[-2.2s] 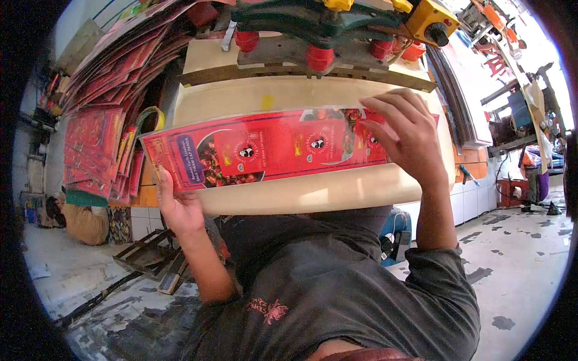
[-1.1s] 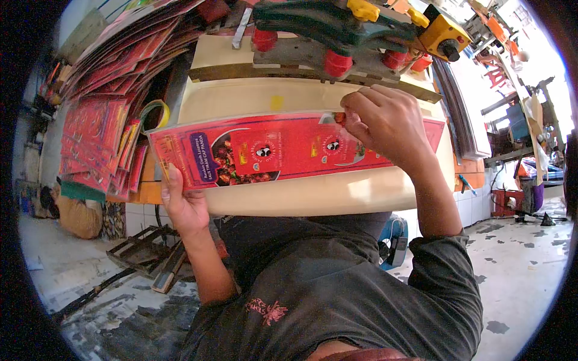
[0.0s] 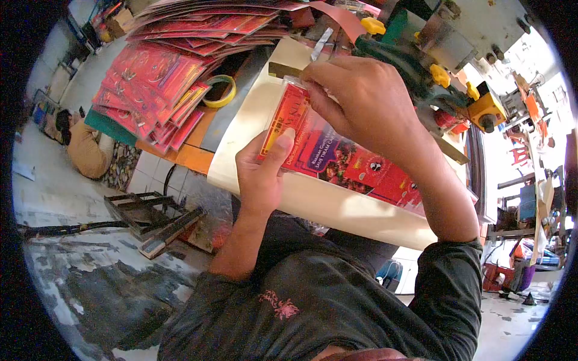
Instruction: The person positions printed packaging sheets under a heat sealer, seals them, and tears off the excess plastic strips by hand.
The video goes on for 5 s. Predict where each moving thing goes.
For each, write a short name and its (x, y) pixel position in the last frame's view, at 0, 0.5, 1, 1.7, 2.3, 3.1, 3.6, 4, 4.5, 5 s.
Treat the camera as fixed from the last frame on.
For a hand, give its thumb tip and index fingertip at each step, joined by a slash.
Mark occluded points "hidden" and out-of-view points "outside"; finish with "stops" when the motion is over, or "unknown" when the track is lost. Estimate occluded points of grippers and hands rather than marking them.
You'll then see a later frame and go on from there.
long red printed packaging sheet: (397, 185) (390, 186) (356, 159) (291, 157) (282, 159) (269, 152) (301, 169) (325, 204) (311, 225) (312, 224)
thin clear plastic strip: (296, 81) (308, 85) (361, 134) (464, 171) (420, 162) hidden hidden hidden hidden hidden
left hand: (283, 137)/(289, 124) (288, 134)/(295, 126) (186, 139)/(181, 113) (134, 139)/(139, 122) (125, 150)/(129, 132) (130, 141)/(135, 126) (131, 152)/(139, 138) (134, 159)/(134, 148) (343, 188)/(339, 180) (351, 191)/(347, 186)
right hand: (314, 92)/(318, 81) (325, 69)/(335, 64) (413, 161)/(413, 169) (497, 187)/(498, 182) (413, 168)/(421, 167) (444, 236)/(437, 227) (418, 200)/(412, 200) (422, 202)/(418, 205) (405, 206)/(397, 202) (400, 212)/(396, 215)

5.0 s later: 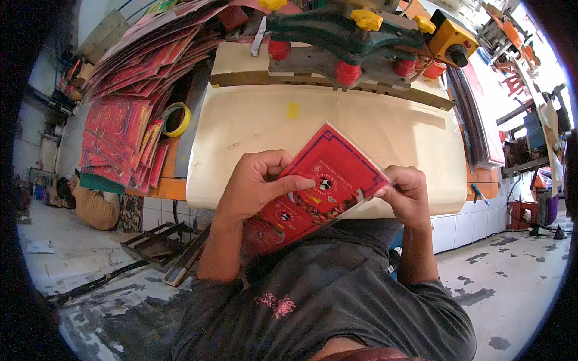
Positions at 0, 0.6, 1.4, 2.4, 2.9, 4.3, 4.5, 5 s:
long red printed packaging sheet: (275, 226) (281, 223) (147, 174) (227, 162) (248, 152) (334, 154) (338, 152) (347, 146)
left hand: (308, 181)/(305, 177) (302, 167)/(297, 165) (79, 128)/(76, 112) (133, 161)/(141, 156) (142, 146)/(145, 140) (186, 161)/(183, 141) (196, 157)/(196, 142) (188, 156)/(186, 152)
right hand: (372, 189)/(371, 192) (354, 172)/(346, 175) (343, 201)/(333, 185) (388, 163)/(371, 143) (406, 148)/(391, 142) (469, 149)/(458, 149) stops

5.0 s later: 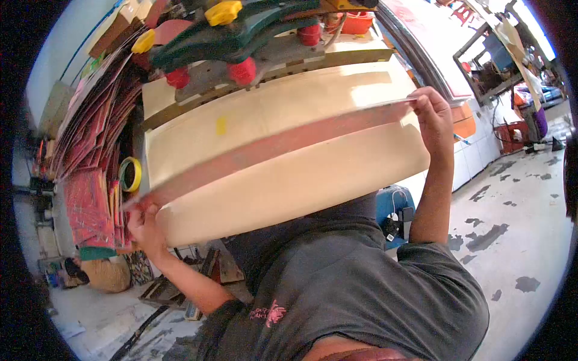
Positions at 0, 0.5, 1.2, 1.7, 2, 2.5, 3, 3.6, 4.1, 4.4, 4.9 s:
long red printed packaging sheet: (275, 144) (256, 137) (258, 110) (258, 113) (251, 115) (251, 115) (251, 115) (259, 110) (252, 113) stops
left hand: (149, 204)/(147, 200) (154, 181)/(141, 166) (156, 151)/(158, 147) (158, 149)/(158, 148) (159, 148)/(157, 147) (157, 148)/(157, 145) (157, 149)/(156, 147) (160, 147)/(158, 146) (159, 156)/(155, 154) (159, 161)/(157, 157) (162, 159)/(159, 155)
right hand: (419, 96)/(412, 97) (393, 104)/(395, 102) (383, 82)/(380, 77) (385, 85)/(381, 75) (383, 82)/(382, 77) (382, 81)/(380, 75) (380, 81)/(377, 75) (382, 81)/(381, 77) stops

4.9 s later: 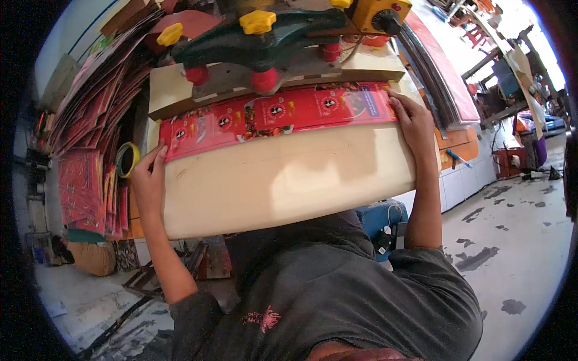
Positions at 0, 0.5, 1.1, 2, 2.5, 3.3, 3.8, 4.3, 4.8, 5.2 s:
long red printed packaging sheet: (264, 115) (263, 115) (263, 114) (264, 112) (264, 113) (264, 112) (263, 113) (256, 140) (247, 169) (254, 171)
left hand: (164, 149)/(161, 144) (163, 149)/(160, 145) (163, 149)/(160, 144) (165, 149)/(161, 143) (162, 145)/(157, 137) (162, 143)/(161, 135) (162, 141)/(156, 132) (149, 167)/(139, 153) (151, 214)/(129, 205) (161, 215)/(133, 205)
right hand: (394, 100)/(394, 94) (393, 100)/(394, 93) (394, 99)/(392, 92) (394, 100)/(392, 93) (395, 100)/(393, 92) (394, 99)/(393, 92) (401, 99)/(399, 86) (431, 101)/(426, 89) (359, 121)/(355, 104) (217, 170)/(196, 152)

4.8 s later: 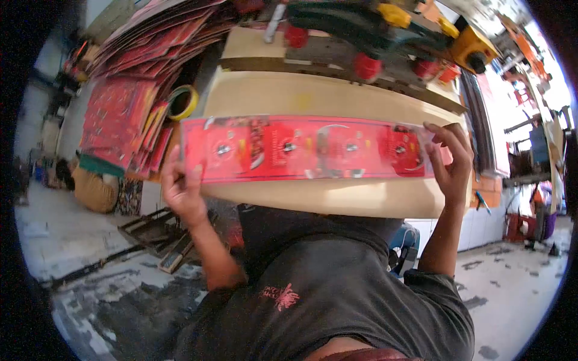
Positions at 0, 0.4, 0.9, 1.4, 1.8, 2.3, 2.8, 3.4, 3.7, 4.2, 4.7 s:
long red printed packaging sheet: (330, 148) (341, 152) (323, 169) (325, 171) (374, 127) (376, 128) (326, 149) (316, 147) (320, 150) (329, 153) (319, 167)
thin clear plastic strip: hidden hidden (205, 111) (202, 114) (198, 117) (252, 65) (443, 141) (479, 138) hidden hidden hidden
left hand: (197, 162)/(174, 146) (216, 165)/(187, 145) (221, 172)/(193, 150) (212, 162)/(186, 134) (208, 158)/(179, 131) (199, 164)/(191, 150) (167, 170)/(169, 167) (152, 156)/(132, 159) (162, 161)/(147, 159) (139, 172)/(140, 159) (216, 177)/(226, 161)
right hand: (429, 141)/(431, 126) (311, 138)/(301, 113) (222, 110)/(223, 101) (217, 120)/(224, 106) (212, 105)/(221, 88) (261, 149)/(262, 127) (461, 157)/(469, 158) (485, 152)/(490, 149) (424, 160)/(437, 138) (418, 159)/(423, 150) (416, 163)/(419, 153)

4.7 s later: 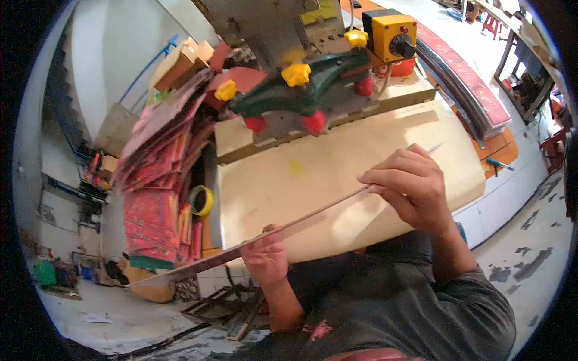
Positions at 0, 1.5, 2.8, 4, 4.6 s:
long red printed packaging sheet: (303, 223) (259, 211) (254, 218) (246, 219) (205, 227)
left hand: (239, 252)/(242, 238) (217, 240)/(215, 224) (231, 227)/(232, 219) (229, 233)/(226, 219) (195, 232)/(194, 220)
right hand: (373, 187)/(370, 178) (435, 156)/(442, 135) (375, 181)/(380, 186) (386, 189)/(384, 195) (350, 250)/(341, 247)

